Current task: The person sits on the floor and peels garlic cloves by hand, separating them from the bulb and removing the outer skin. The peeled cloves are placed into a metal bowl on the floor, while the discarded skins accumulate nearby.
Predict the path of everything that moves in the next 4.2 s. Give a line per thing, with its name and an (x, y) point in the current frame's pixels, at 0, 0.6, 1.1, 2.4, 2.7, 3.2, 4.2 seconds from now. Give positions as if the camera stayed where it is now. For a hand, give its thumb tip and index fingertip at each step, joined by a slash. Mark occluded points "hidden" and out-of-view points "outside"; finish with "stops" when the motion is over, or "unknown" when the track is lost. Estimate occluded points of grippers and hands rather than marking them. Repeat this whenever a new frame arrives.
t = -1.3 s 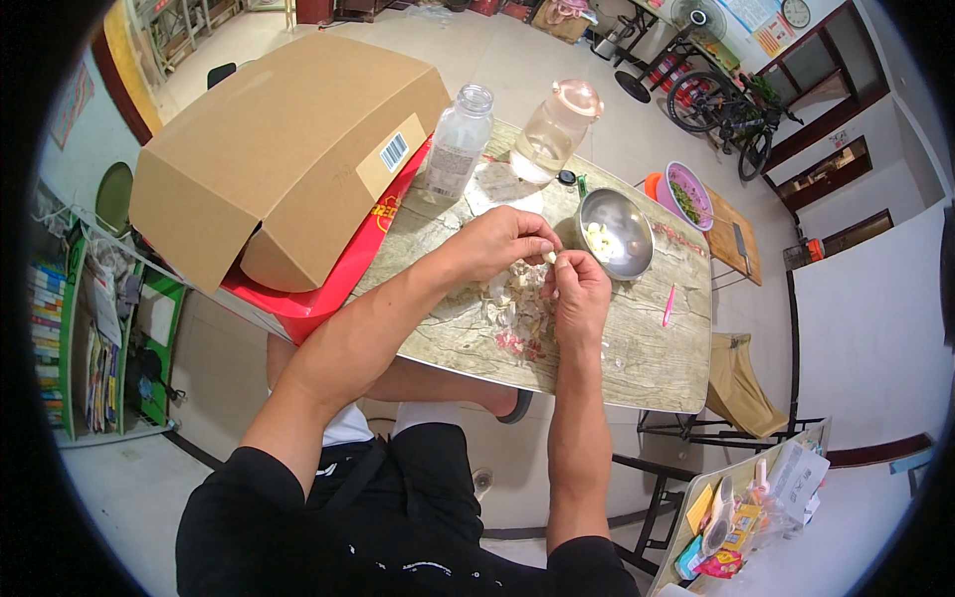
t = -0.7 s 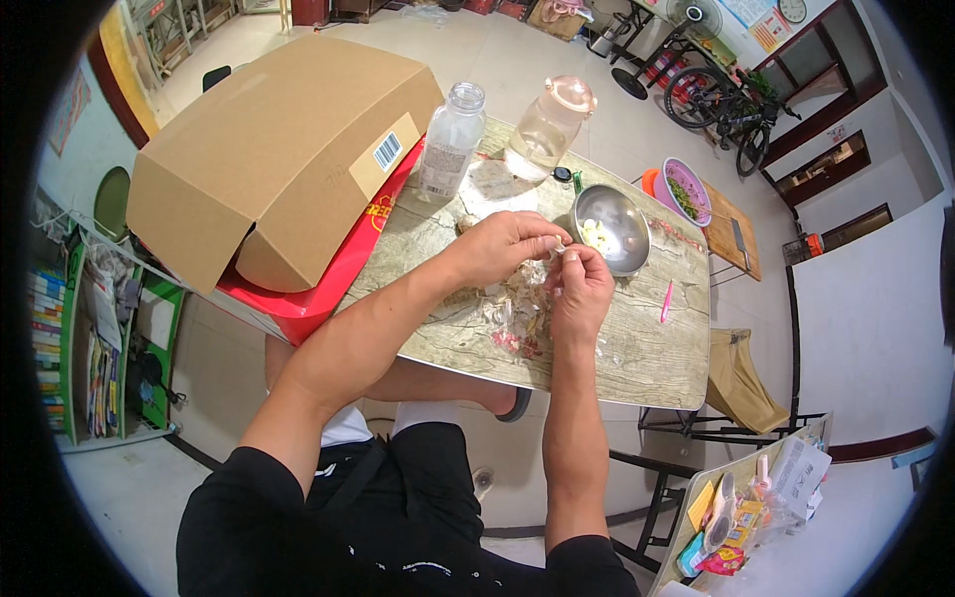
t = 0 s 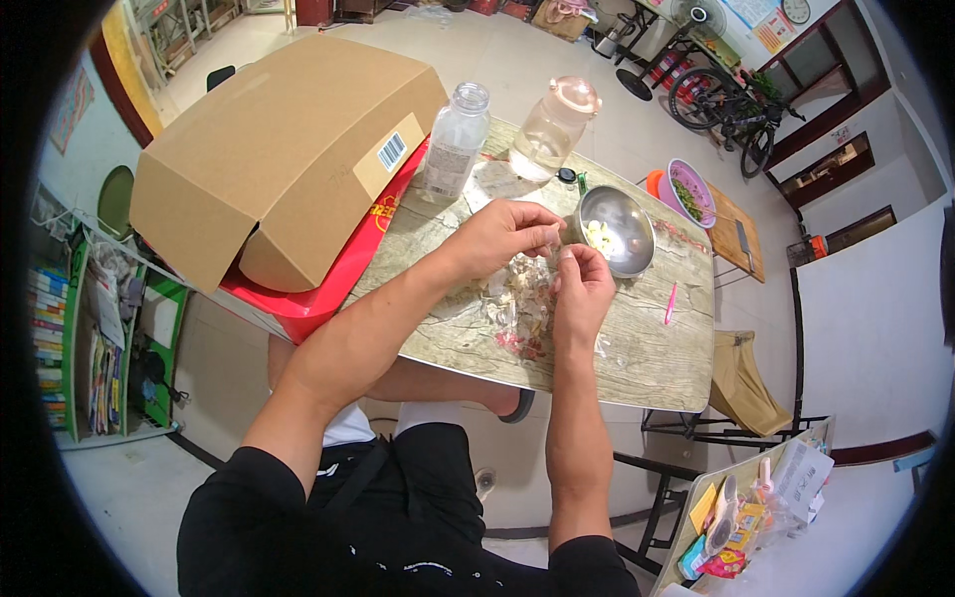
small pale garlic clove: (563, 249) (557, 252) (559, 255) (552, 227) (561, 240) stops
left hand: (555, 234)/(564, 227) (542, 261)/(562, 243) (548, 265)/(562, 248) (547, 214)/(553, 219) (557, 232)/(561, 235) (553, 245)/(556, 239) (552, 248)/(563, 235)

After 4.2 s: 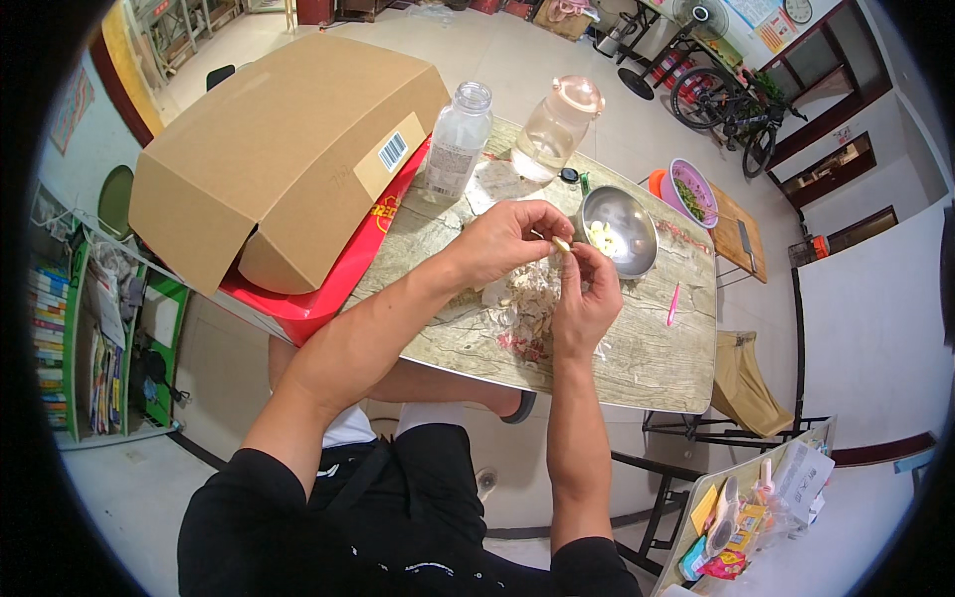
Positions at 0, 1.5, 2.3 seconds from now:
right hand: (565, 255)/(574, 247) (558, 258)/(558, 255) (560, 256)/(556, 259)

